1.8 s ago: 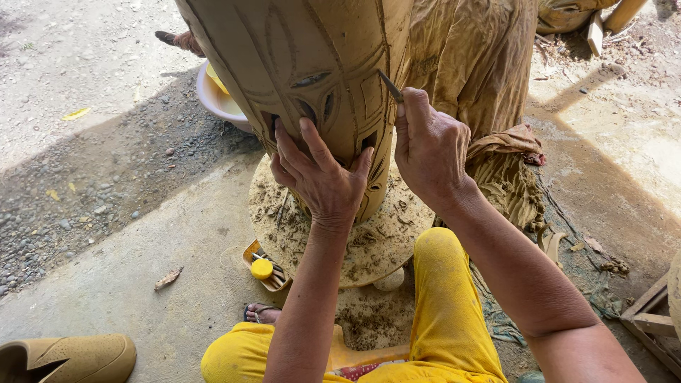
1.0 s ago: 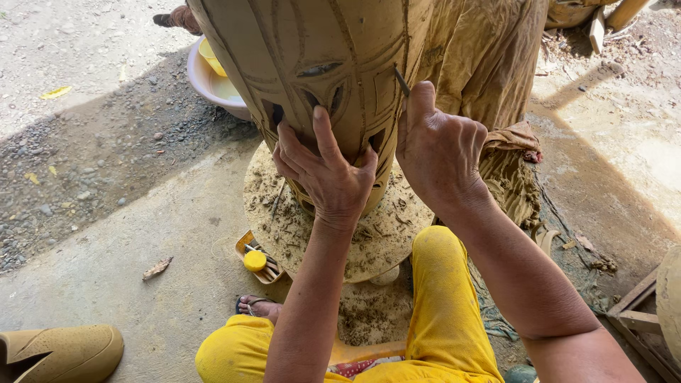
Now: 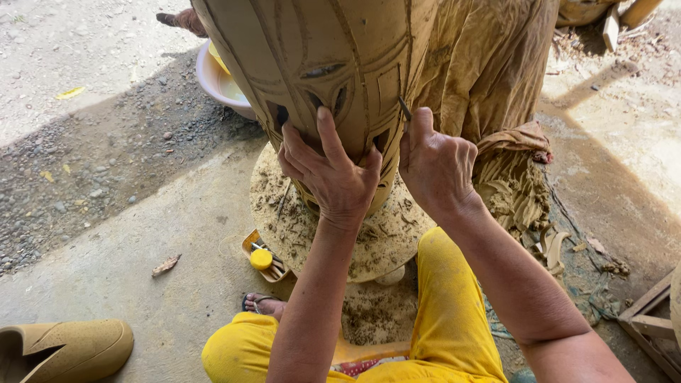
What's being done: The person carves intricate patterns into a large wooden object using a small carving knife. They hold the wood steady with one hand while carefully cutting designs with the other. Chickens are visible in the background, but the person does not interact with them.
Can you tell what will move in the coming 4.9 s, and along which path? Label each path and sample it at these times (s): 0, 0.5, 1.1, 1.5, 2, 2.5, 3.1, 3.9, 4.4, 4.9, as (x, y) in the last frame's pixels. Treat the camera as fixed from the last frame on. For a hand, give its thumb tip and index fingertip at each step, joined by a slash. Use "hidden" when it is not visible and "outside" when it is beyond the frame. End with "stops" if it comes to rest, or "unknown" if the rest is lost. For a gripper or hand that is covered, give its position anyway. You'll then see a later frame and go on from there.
small carving knife: (405, 109) (402, 98) (396, 90) (397, 90) (402, 93) (400, 104) (396, 116) (396, 114) (405, 117) (402, 113)
tall carved brown vase: (327, 83) (331, 77) (334, 76) (336, 76) (340, 79) (337, 81) (334, 83) (338, 80) (325, 81) (326, 81)
left hand: (371, 141)/(319, 111) (374, 140)/(324, 104) (377, 139)/(330, 103) (379, 140)/(332, 103) (383, 139)/(337, 104) (383, 142)/(336, 105) (382, 134)/(334, 105) (375, 132)/(333, 104) (367, 138)/(314, 104) (376, 141)/(317, 105)
right hand: (403, 124)/(416, 131) (404, 116)/(414, 125) (399, 111)/(409, 118) (397, 111)/(410, 115) (400, 118)/(413, 121) (397, 130)/(410, 133) (388, 136)/(403, 140) (391, 132)/(403, 139) (413, 122)/(403, 142) (406, 118)/(398, 139)

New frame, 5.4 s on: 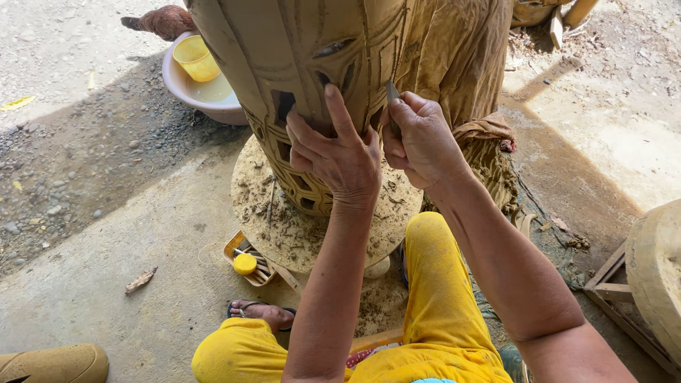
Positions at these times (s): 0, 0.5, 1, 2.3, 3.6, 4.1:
small carving knife: (392, 95) (389, 96) (401, 65) (377, 67) (375, 96) (371, 91)
left hand: (371, 122)/(329, 89) (379, 112)/(335, 93) (364, 128)/(324, 95) (347, 141)/(296, 100) (343, 139)/(292, 97) (344, 136)/(291, 95)
right hand: (392, 99)/(386, 117) (389, 101)/(381, 120) (424, 58)/(418, 64) (406, 57)/(413, 57) (382, 97)/(389, 120) (375, 90)/(380, 109)

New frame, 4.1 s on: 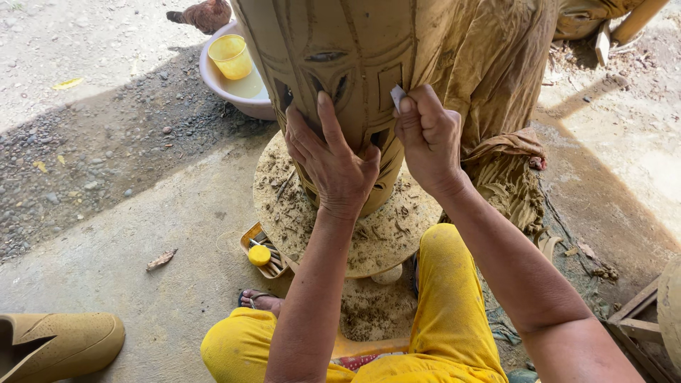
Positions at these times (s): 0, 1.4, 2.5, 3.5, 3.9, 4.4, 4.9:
small carving knife: (398, 97) (395, 107) (402, 123) (403, 138) (385, 187) (414, 75) (415, 75)
tall carved brown vase: (337, 80) (336, 77) (338, 79) (334, 78) (339, 78) (346, 78) (351, 82)
left hand: (367, 139)/(319, 96) (369, 140)/(321, 95) (368, 140)/(321, 96) (374, 135)/(306, 93) (347, 169)/(348, 166) (352, 121)/(294, 95) (366, 121)/(298, 90)
right hand: (402, 95)/(406, 115) (400, 109)/(402, 132) (409, 130)/(403, 151) (412, 148)/(404, 136) (402, 193)/(406, 196) (447, 67)/(451, 87) (435, 76)/(461, 85)

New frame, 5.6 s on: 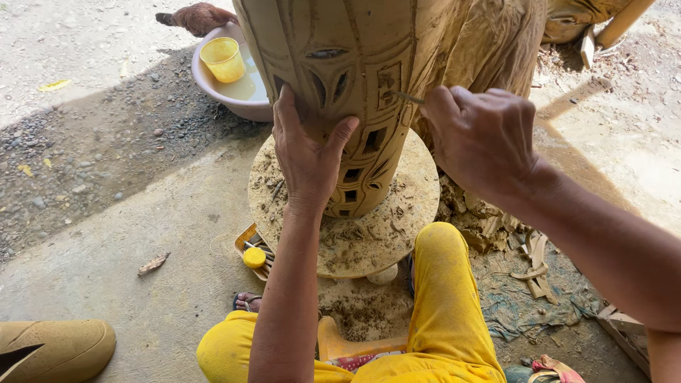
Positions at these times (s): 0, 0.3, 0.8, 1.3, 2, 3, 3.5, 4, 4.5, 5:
small carving knife: (411, 99) (409, 85) (408, 94) (418, 74) (408, 62) (397, 159) (405, 103) (398, 97) (389, 99) (393, 105)
left hand: (356, 118)/(287, 83) (357, 117)/(290, 85) (356, 119)/(289, 88) (353, 120)/(285, 90) (357, 117)/(293, 84) (309, 141)/(309, 137) (329, 104)/(286, 82) (329, 100)/(303, 84) (330, 105)/(295, 84) (333, 104)/(303, 92)
right hand: (428, 102)/(442, 120) (429, 86)/(443, 90) (414, 99)/(427, 106) (444, 71)/(455, 101) (442, 72)/(437, 63) (413, 171)/(411, 183) (413, 118)/(420, 126) (400, 109)/(411, 120) (390, 99)/(394, 119) (395, 106)/(395, 127)

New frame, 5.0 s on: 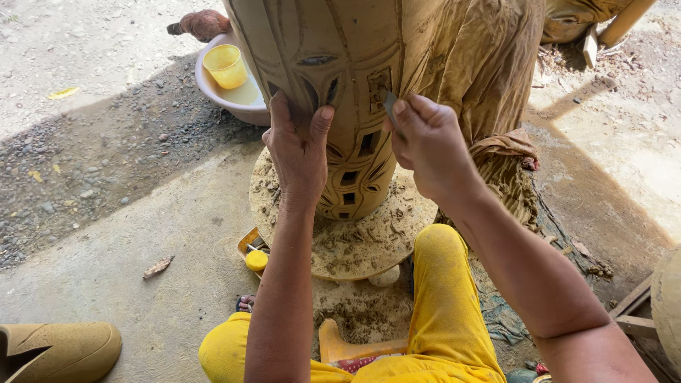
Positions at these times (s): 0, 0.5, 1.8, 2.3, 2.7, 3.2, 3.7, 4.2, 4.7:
small carving knife: (390, 107) (403, 116) (394, 138) (408, 101) (396, 90) (387, 143) (403, 101) stops
left hand: (330, 108)/(302, 96) (329, 101)/(299, 92) (329, 106)/(305, 100) (327, 94)/(308, 102) (315, 87)/(308, 106) (317, 88)/(308, 107) (334, 98)/(310, 92) (326, 102)/(313, 81) (330, 106)/(315, 109)
right hand: (393, 109)/(393, 130) (408, 128)/(419, 136) (404, 152)/(393, 150) (431, 110)/(434, 127) (400, 95)/(409, 108) (405, 151)/(407, 167) (411, 114)/(423, 127) (408, 105)/(414, 129) (400, 106)/(411, 123)

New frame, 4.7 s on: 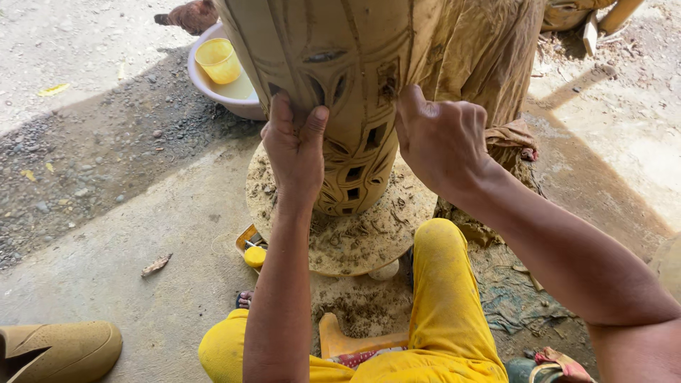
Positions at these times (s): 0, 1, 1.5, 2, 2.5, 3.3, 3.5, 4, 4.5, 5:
small carving knife: (396, 95) (391, 87) (389, 89) (394, 114) (388, 104) (386, 109) (387, 109) (404, 88) (404, 74) (394, 66)
left hand: (326, 100)/(310, 103) (330, 90)/(315, 90) (322, 97)/(309, 80) (316, 98)/(301, 82) (303, 91)/(299, 78) (302, 99)/(300, 85) (302, 95)/(299, 83) (307, 87)/(297, 97) (316, 89)/(309, 104) (320, 90)/(310, 105)
right hand: (397, 98)/(409, 116) (387, 92)/(400, 105) (388, 91)/(404, 102) (405, 121)/(404, 143) (397, 109)/(397, 133) (394, 99)/(394, 120) (398, 102)/(393, 125) (414, 101)/(430, 115) (418, 92)/(428, 96) (396, 55)/(401, 77)

